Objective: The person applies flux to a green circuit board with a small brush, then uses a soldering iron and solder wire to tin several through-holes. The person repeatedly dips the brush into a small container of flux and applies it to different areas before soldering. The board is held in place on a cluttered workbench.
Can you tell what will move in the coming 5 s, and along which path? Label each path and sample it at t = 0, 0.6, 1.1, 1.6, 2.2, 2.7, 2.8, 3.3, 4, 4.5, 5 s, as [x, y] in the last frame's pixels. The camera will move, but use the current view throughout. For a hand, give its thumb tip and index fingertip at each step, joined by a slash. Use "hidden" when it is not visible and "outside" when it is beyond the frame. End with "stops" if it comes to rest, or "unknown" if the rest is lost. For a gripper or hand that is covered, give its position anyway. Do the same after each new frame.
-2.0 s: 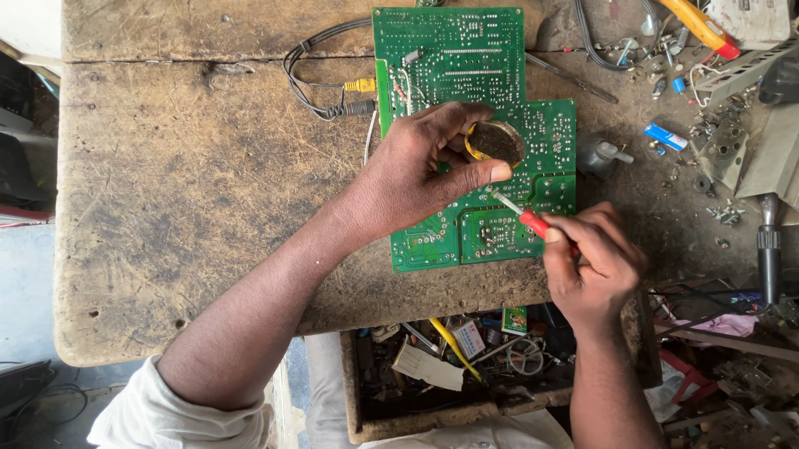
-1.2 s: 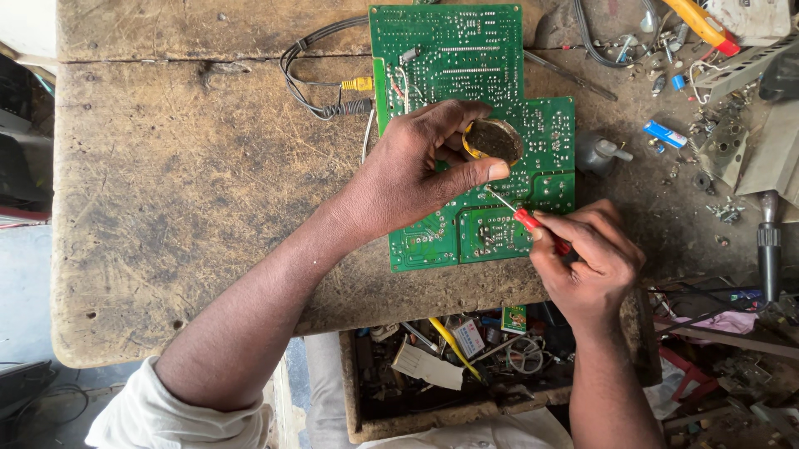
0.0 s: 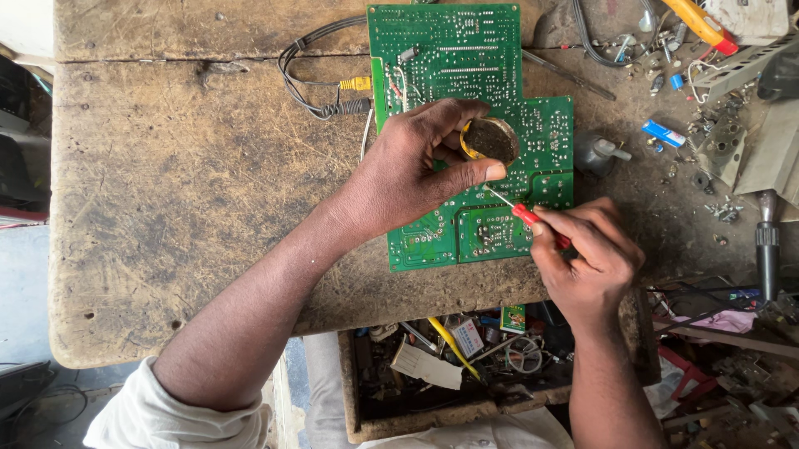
small round yellow flux tin: [489, 140] [472, 140] [449, 139] [436, 117] [404, 87] [488, 140] [485, 144] [491, 143] [485, 150] [480, 156] [505, 234]
small red-handled screwdriver: [526, 215] [510, 217] [494, 216] [484, 196] [453, 168] [569, 217] [589, 213] [654, 201] [672, 203] stops
left hand: [498, 176]/[487, 110] [480, 177]/[471, 107] [458, 177]/[451, 104] [443, 157]/[437, 85] [414, 122]/[409, 51] [492, 175]/[486, 112] [487, 178]/[482, 120] [486, 173]/[486, 122] [489, 172]/[478, 164] [459, 182]/[463, 147] [483, 273]/[513, 215]
right hand: [550, 224]/[548, 208] [536, 225]/[533, 210] [519, 223]/[518, 209] [508, 210]/[508, 192] [477, 190]/[474, 170] [561, 219]/[575, 207] [584, 227]/[597, 216] [685, 218]/[704, 214] [595, 310]/[605, 301] [649, 327]/[690, 328] [503, 304]/[575, 257]

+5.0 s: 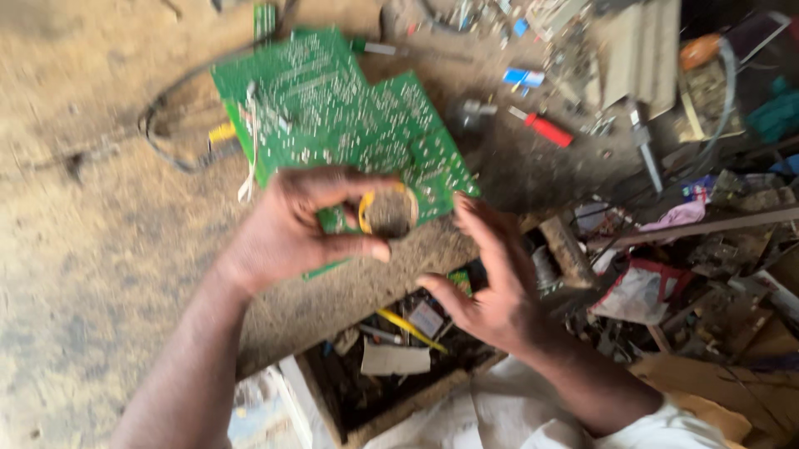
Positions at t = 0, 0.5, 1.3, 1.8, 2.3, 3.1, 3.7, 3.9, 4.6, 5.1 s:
small round yellow flux tin: [387, 210] [409, 238] [529, 136] stops
spool of solder wire: [546, 267] [546, 267] [546, 267] [548, 268] [556, 265] [380, 164] [360, 156] [358, 158] [348, 161] [333, 170]
left hand: [388, 253]/[397, 190] [400, 278]/[417, 211] [382, 220]/[380, 176] [367, 190]/[356, 159] [379, 177]/[372, 130] [387, 182]/[391, 122] [383, 163]/[352, 124] [392, 172]/[371, 132] [382, 181]/[368, 119] [374, 202]/[364, 142]
right hand: [424, 274]/[464, 208] [396, 256]/[413, 205] [579, 182]/[594, 165] [557, 286]/[545, 240] [568, 283]/[563, 233] [393, 195]/[403, 145] [376, 196]/[388, 163] [378, 202]/[388, 180] [415, 181]/[420, 167] [509, 148]/[514, 146]

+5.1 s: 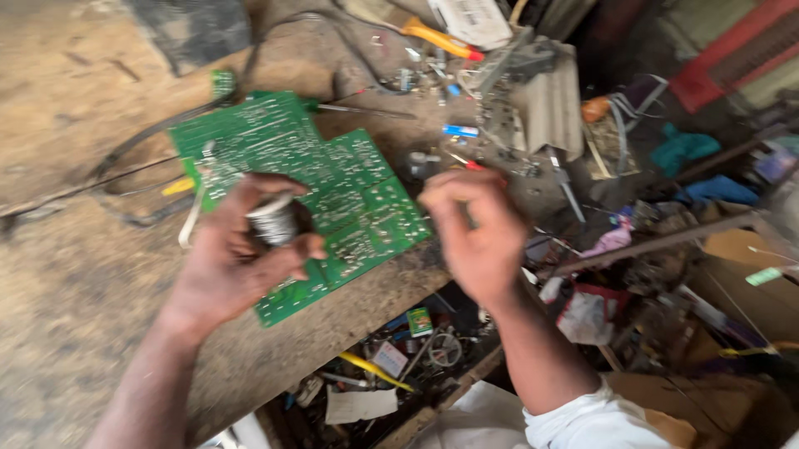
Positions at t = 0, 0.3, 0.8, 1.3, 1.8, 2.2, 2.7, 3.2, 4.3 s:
spool of solder wire: [275, 221] [280, 214] [280, 209] [272, 218] [272, 218] [276, 216] [280, 217] [280, 217] [291, 212]
soldering iron with black handle: [563, 181] [563, 181] [599, 190] [703, 407] [622, 262] [537, 223] [522, 222] [519, 219] [539, 224]
left hand: [316, 249]/[305, 193] [315, 239]/[305, 184] [323, 234]/[307, 181] [312, 246]/[296, 187] [315, 243]/[295, 187] [318, 240]/[300, 187] [320, 240]/[305, 190] [321, 241]/[305, 188] [331, 235]/[320, 182]
right hand: [438, 193]/[441, 192] [564, 195]/[595, 185] [613, 205]/[620, 198] [745, 385]/[701, 378] [636, 286]/[635, 276] [562, 239]/[570, 225] [548, 236]/[556, 223] [549, 235]/[551, 217] [584, 225]/[572, 219]

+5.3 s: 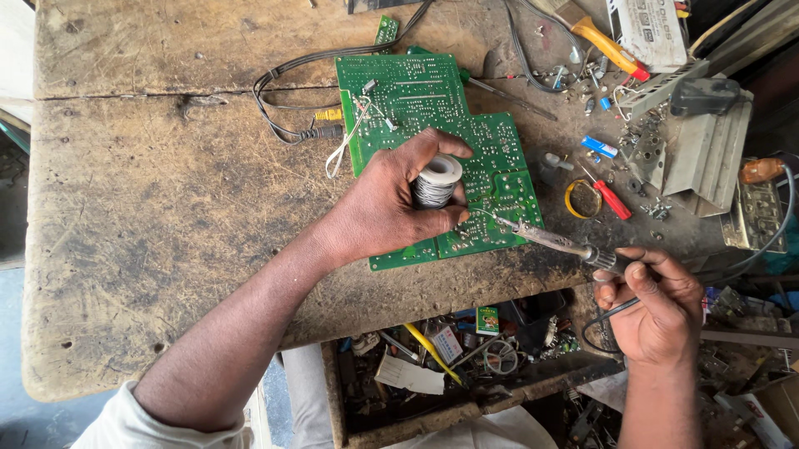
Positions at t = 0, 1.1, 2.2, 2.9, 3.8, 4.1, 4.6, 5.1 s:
spool of solder wire: [437, 182] [437, 184] [329, 99] [353, 127] [348, 118] [350, 118] stops
soldering iron with black handle: [599, 257] [599, 259] [702, 268] [724, 272] [598, 262] [579, 257] [577, 254] [569, 257]
left hand: [462, 216]/[471, 159] [462, 220]/[472, 161] [379, 106]/[338, 76] [377, 148]/[356, 84] [377, 136]/[350, 54] [381, 139]/[351, 58] stops
right hand: [639, 269]/[628, 260] [638, 271]/[627, 262] [736, 302]/[735, 297] [754, 308]/[759, 296] [622, 285]/[656, 271] [596, 275]/[623, 270] [595, 275]/[618, 269] [589, 277]/[609, 270]

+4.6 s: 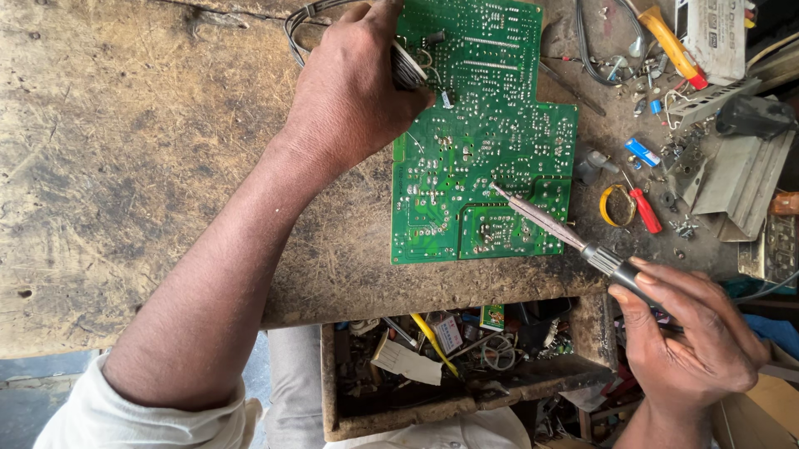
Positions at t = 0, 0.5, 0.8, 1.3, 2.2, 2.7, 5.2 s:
spool of solder wire: [408, 67] [409, 71] [403, 64] [346, 57] [220, 42] stops
left hand: [420, 98]/outside [419, 103]/outside [418, 94]/[405, 2] outside unknown
right hand: [616, 284]/[642, 282] [613, 286]/[639, 283] [614, 291]/[635, 283] [622, 280]/[637, 276] [614, 275]/[632, 265] [617, 275]/[636, 268] [625, 283]/[651, 276]

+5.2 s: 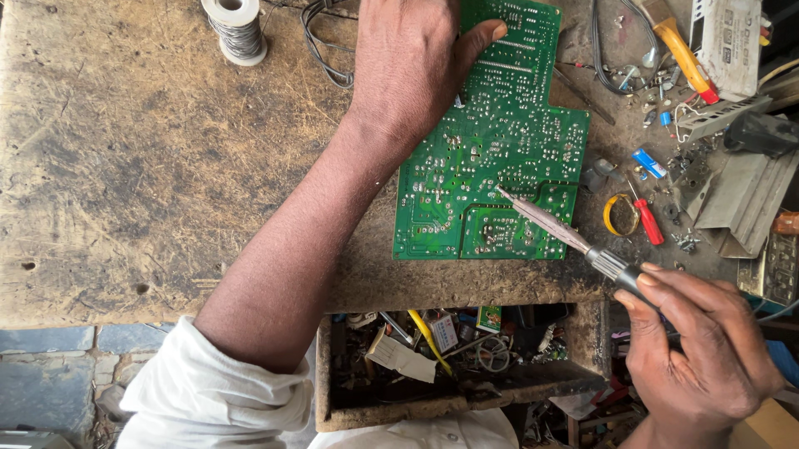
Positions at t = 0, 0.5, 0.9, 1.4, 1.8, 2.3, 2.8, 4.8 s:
soldering iron with black handle: [604, 262] [607, 263] [607, 255] [607, 245] [607, 246] [613, 246] [603, 262] [602, 266]
right hand: [624, 290]/[650, 285] [625, 293]/[650, 287] [634, 281]/[650, 272] [629, 271]/[645, 251] [632, 270]/[650, 257] [638, 275]/[663, 256] [629, 287]/[638, 277] [625, 291]/[639, 286]

